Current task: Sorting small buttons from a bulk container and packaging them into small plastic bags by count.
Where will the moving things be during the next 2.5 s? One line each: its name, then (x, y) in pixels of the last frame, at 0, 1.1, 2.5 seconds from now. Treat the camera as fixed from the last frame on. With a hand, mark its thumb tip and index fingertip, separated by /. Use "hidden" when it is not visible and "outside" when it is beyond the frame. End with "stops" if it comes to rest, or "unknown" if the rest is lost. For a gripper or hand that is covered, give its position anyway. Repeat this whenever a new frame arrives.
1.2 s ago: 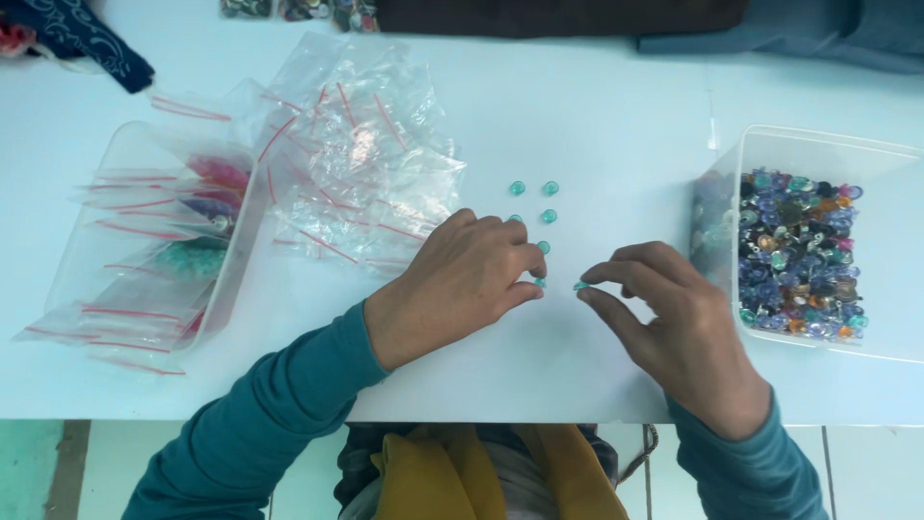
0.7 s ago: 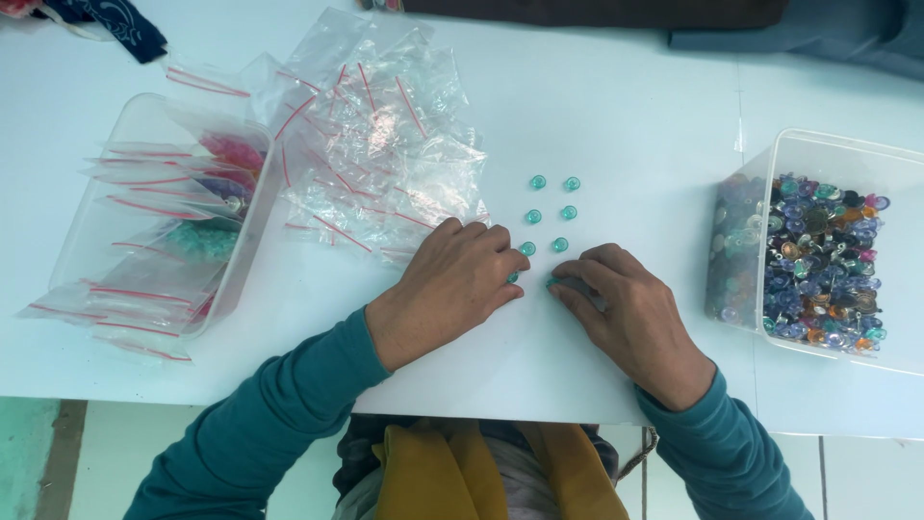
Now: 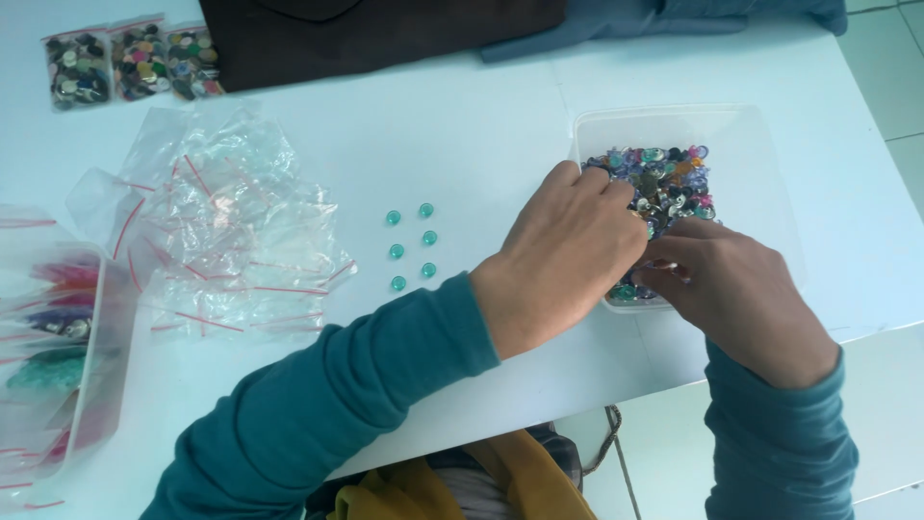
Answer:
left hand: (592, 250)/(608, 260) (589, 199)/(607, 211) (246, 394)/(236, 396)
right hand: (646, 278)/(649, 278) (665, 221)/(659, 204) (335, 321)/(327, 301)

